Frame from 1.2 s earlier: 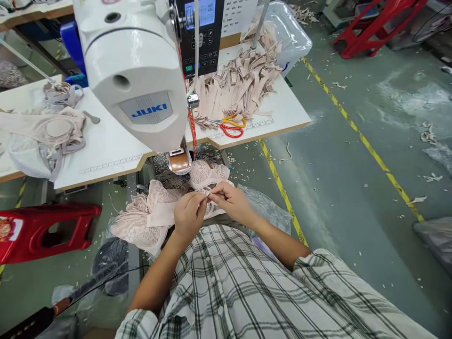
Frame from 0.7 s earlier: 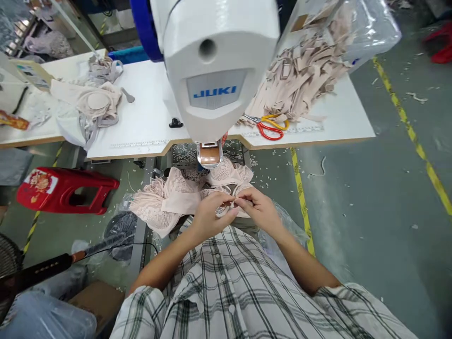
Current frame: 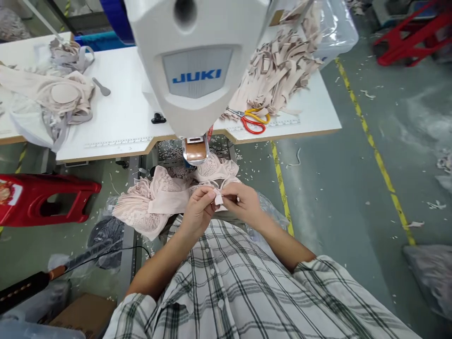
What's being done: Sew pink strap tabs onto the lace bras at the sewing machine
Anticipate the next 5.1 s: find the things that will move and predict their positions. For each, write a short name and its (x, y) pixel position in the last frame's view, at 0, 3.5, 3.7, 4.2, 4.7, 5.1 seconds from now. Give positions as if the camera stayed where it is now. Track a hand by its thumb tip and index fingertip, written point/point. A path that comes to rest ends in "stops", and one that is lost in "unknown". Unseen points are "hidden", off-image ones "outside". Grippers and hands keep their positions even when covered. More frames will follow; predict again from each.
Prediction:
pink lace bra: (219, 194) (237, 204) (221, 202) (218, 188) (216, 189) (214, 189)
right hand: (219, 196)/(217, 198) (212, 188)/(207, 183) (214, 183)/(208, 179) (214, 168)/(210, 171) (215, 176)/(213, 183) (210, 175)/(207, 175)

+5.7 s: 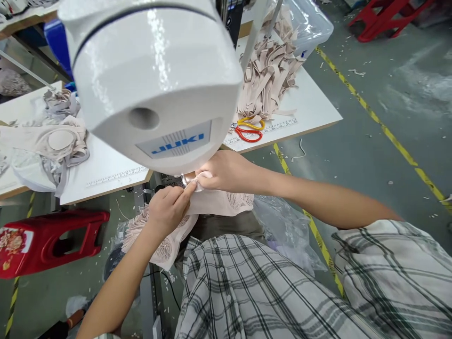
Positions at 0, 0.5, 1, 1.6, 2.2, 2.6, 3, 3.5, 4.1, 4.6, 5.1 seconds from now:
pink lace bra: (208, 202) (200, 199) (215, 193) (217, 188) (215, 187) (210, 189) (215, 201) (183, 227) (202, 222) (223, 212) (217, 218)
red and yellow scissors: (246, 129) (246, 129) (246, 129) (246, 129) (246, 129) (246, 129) (246, 129) (246, 129) (246, 129) (246, 129) (246, 142)
left hand: (184, 195)/(194, 184) (178, 190)/(194, 183) (193, 190)/(195, 176) (190, 188)/(194, 175) (190, 188)/(191, 177) (185, 191)/(184, 182) (200, 207)/(203, 205) (166, 211)/(165, 213) (189, 207)/(195, 206) (196, 199)/(197, 209) (193, 202)/(198, 208)
right hand: (205, 176)/(213, 183) (206, 186)/(199, 176) (208, 170)/(196, 165) (205, 166)/(192, 160) (205, 164)/(191, 156) (204, 169)/(194, 154) (218, 214)/(226, 219) (180, 202)/(183, 200) (196, 206)/(189, 197) (234, 158)/(224, 154) (249, 146)/(248, 135)

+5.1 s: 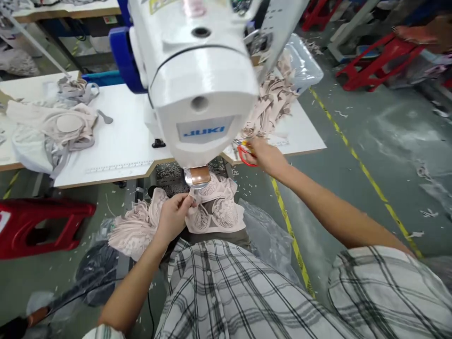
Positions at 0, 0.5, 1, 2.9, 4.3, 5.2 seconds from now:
pink lace bra: (212, 215) (202, 215) (201, 215) (233, 215) (215, 183) (216, 183)
red and yellow scissors: (246, 153) (220, 211) (224, 217) (248, 143) stops
left hand: (192, 197)/(196, 204) (194, 198)/(201, 203) (190, 195)/(192, 206) (219, 197)/(218, 213) (196, 180)/(196, 172) (196, 181)/(197, 172)
right hand: (248, 156)/(248, 147) (221, 219)/(217, 205) (224, 226)/(220, 209) (232, 185)/(230, 192) (203, 153)/(203, 152) (204, 150)/(204, 150)

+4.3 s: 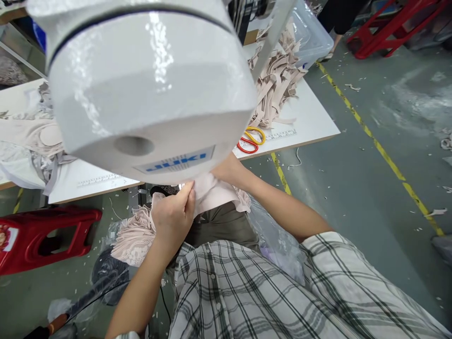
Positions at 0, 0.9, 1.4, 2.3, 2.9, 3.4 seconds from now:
pink lace bra: (212, 193) (213, 193) (213, 195) (206, 195) (211, 225) (217, 238)
left hand: (190, 192)/(191, 182) (190, 193)/(191, 181) (189, 194)/(189, 184) (176, 194)/(174, 187) (197, 216)/(196, 223) (197, 225)/(198, 232)
right hand: (195, 160)/(196, 158) (196, 157)/(197, 156) (198, 159)/(197, 157) (204, 169)/(204, 162) (211, 212)/(207, 201) (214, 246)/(215, 253)

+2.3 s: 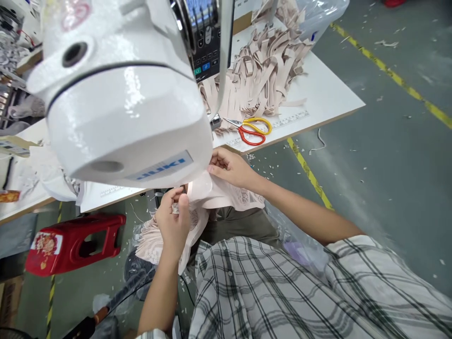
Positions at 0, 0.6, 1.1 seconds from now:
pink lace bra: (212, 193) (219, 222) (228, 234)
left hand: (183, 195)/(181, 189) (205, 214)/(205, 221) (207, 223)/(208, 229)
right hand: (207, 168)/(207, 162) (218, 209)/(214, 199) (225, 242)/(226, 249)

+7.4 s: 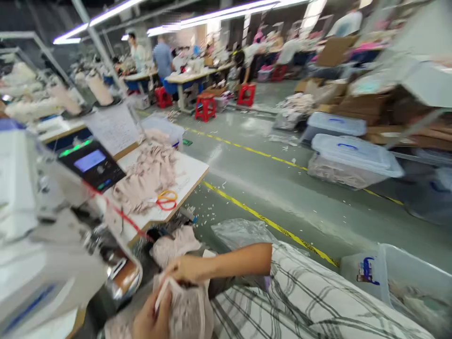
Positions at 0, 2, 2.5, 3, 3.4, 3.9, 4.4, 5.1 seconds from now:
pink lace bra: (185, 309) (143, 304) (144, 298) (143, 295) (147, 290) (145, 287) (142, 288) (146, 279)
left hand: (166, 283)/(168, 285) (127, 281)/(135, 277) (126, 281)/(135, 281) (127, 280)/(134, 278) (121, 290)/(127, 282) (116, 296)/(123, 289) (113, 301)/(116, 294) (148, 286)/(132, 273)

